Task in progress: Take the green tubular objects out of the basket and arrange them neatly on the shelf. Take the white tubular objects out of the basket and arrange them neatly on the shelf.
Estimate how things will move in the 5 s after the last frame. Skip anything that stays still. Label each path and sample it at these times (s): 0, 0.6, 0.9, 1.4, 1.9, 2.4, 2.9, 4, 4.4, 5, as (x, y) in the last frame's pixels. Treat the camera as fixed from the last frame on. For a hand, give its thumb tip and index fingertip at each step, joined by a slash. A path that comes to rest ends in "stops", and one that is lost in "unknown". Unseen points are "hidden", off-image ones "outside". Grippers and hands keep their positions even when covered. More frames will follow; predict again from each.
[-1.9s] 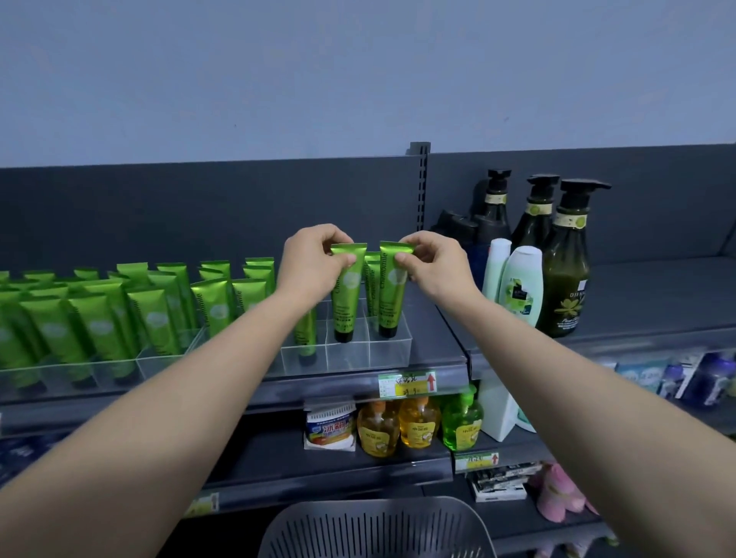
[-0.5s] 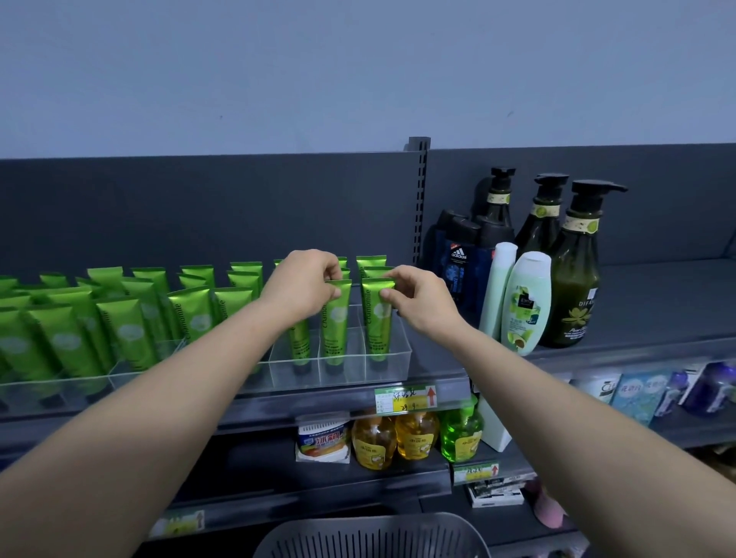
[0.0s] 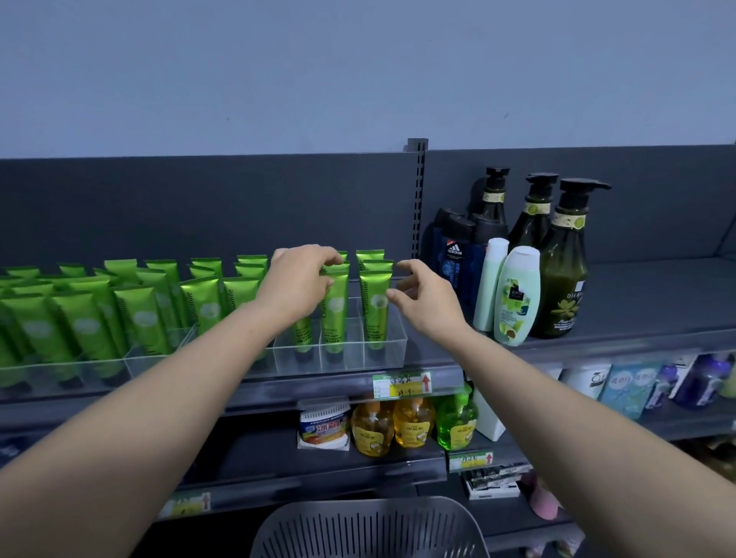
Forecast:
left hand: (330, 274)/(338, 255) (345, 434)/(349, 409) outside outside outside outside outside outside outside outside
right hand: (387, 288)/(395, 263) (392, 428)/(394, 401) (394, 542)/(396, 504) outside outside outside (275, 536)/(294, 549) outside outside outside

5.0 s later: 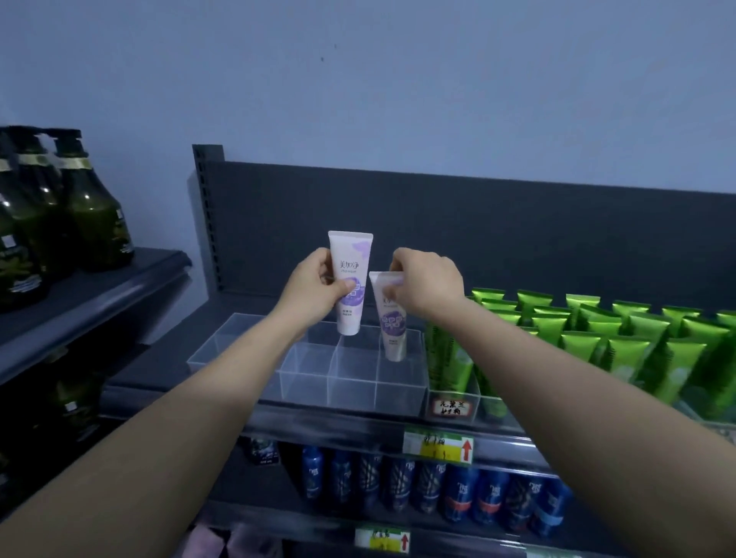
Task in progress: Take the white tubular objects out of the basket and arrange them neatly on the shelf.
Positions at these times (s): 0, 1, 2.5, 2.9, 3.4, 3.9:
white tube with purple label: (350, 282) (358, 319) hidden hidden hidden hidden
left hand: (351, 285)/(348, 268) (361, 321)/(358, 300) outside outside outside outside
right hand: (395, 284)/(398, 275) (407, 294)/(404, 282) outside outside outside outside

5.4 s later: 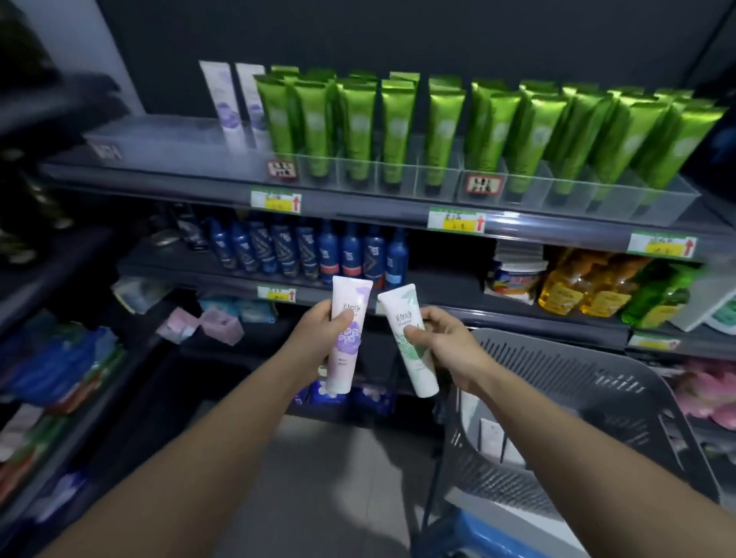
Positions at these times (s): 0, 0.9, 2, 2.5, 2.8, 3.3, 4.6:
white tube with purple label: (346, 334) (154, 168) (130, 69) (154, 101) (154, 101) (153, 100) hidden
white tube with green label: (409, 341) (204, 169) (158, 78) (178, 99) (179, 99) (180, 99) hidden
left hand: (350, 313)/(355, 312) (148, 149)/(142, 125) (129, 61)/(125, 45) (157, 97)/(154, 81) (158, 96)/(154, 81) (148, 81)/(132, 37) (442, 157)/(451, 134)
right hand: (404, 331)/(406, 324) (197, 146)/(200, 130) (169, 64)/(169, 47) (192, 82)/(192, 71) (194, 82)/(193, 66) (189, 75)/(181, 47) (563, 211)/(579, 167)

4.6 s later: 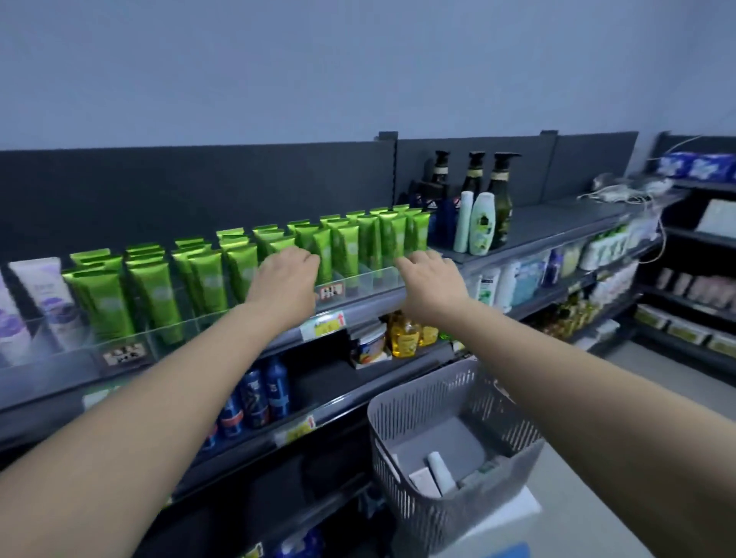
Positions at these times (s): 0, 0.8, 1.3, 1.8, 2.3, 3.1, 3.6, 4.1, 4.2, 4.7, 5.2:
white tube with green label: (424, 483) (424, 483) (424, 483) (424, 483) (434, 490) (419, 444) (367, 429) (270, 432) (246, 439) outside outside
white tube with purple label: hidden hidden (488, 488) (488, 488) (490, 494) (469, 456) (417, 420) (337, 411) (307, 410) (105, 433) outside
left hand: (313, 288)/(311, 270) (421, 375)/(427, 360) (423, 431)/(427, 425) (443, 497)/(427, 477) (446, 498)/(425, 484) (414, 433)/(415, 427) (357, 401)/(362, 394) (262, 395)/(261, 389) (238, 399)/(231, 392) outside outside
right hand: (406, 294)/(398, 266) (480, 385)/(481, 374) (491, 435)/(483, 430) (495, 481)/(487, 483) (491, 493)/(492, 490) (472, 459)/(460, 470) (410, 420)/(418, 426) (316, 399)/(323, 386) (286, 387)/(294, 381) (80, 386)/(97, 376) outside

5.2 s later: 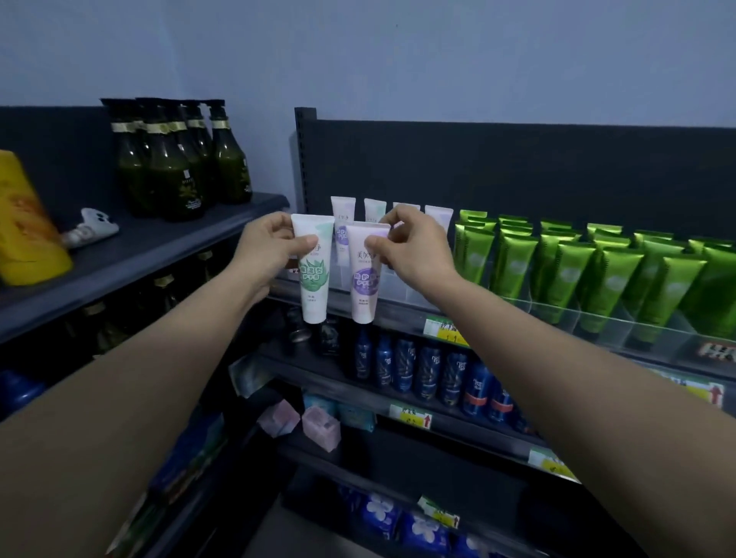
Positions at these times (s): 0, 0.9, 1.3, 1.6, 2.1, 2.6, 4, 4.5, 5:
white tube with green label: (313, 268) (292, 207) (294, 212) (299, 225) (298, 233) stops
white tube with purple label: (366, 273) (319, 199) (312, 209) (317, 227) stops
left hand: (314, 242)/(309, 230) (288, 188)/(285, 177) (293, 197)/(291, 187) (299, 213)/(298, 203) (299, 223)/(299, 214) (297, 225)/(300, 213) (363, 250)/(356, 228) (464, 330)/(468, 293) (682, 485)/(675, 433)
right hand: (367, 239)/(382, 233) (327, 173)/(328, 175) (317, 184)/(316, 188) (322, 200)/(320, 205) (328, 203)/(325, 208) (325, 201)/(324, 207) (410, 238)/(411, 214) (537, 335)/(539, 298) outside

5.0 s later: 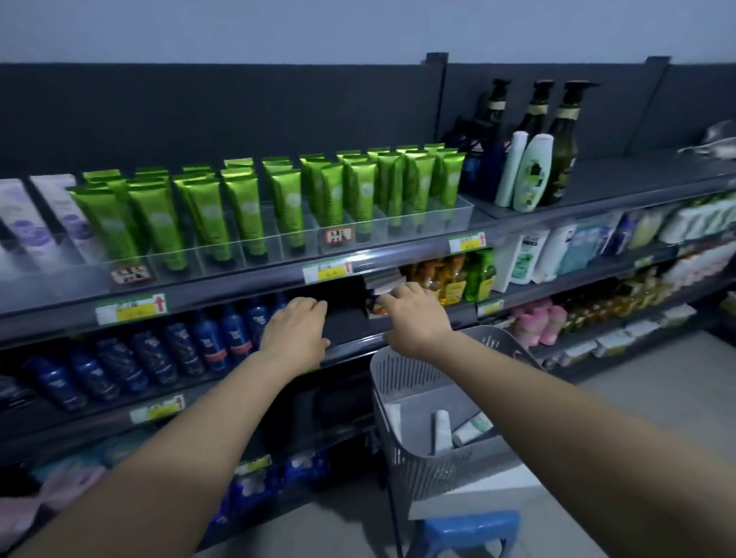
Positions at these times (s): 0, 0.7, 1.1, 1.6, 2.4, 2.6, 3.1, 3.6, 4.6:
white tube with purple label: hidden hidden (397, 408) (398, 413) (433, 379) (420, 364) (300, 378) (50, 424) outside
white tube with green label: (474, 428) (474, 428) (474, 428) (472, 432) (450, 376) (434, 354) (330, 360) (138, 388) outside
left hand: (330, 337)/(322, 304) (430, 383)/(426, 366) (433, 425)/(434, 413) (407, 428)/(400, 415) (423, 378)/(422, 365) (408, 352)/(406, 344) (288, 348)/(288, 340) (40, 391)/(32, 374) outside
right hand: (386, 327)/(379, 299) (487, 386)/(482, 367) (493, 413)/(485, 402) (485, 419)/(477, 414) (463, 381)/(461, 376) (440, 360)/(447, 353) (330, 346)/(340, 341) (127, 346)/(133, 338) outside

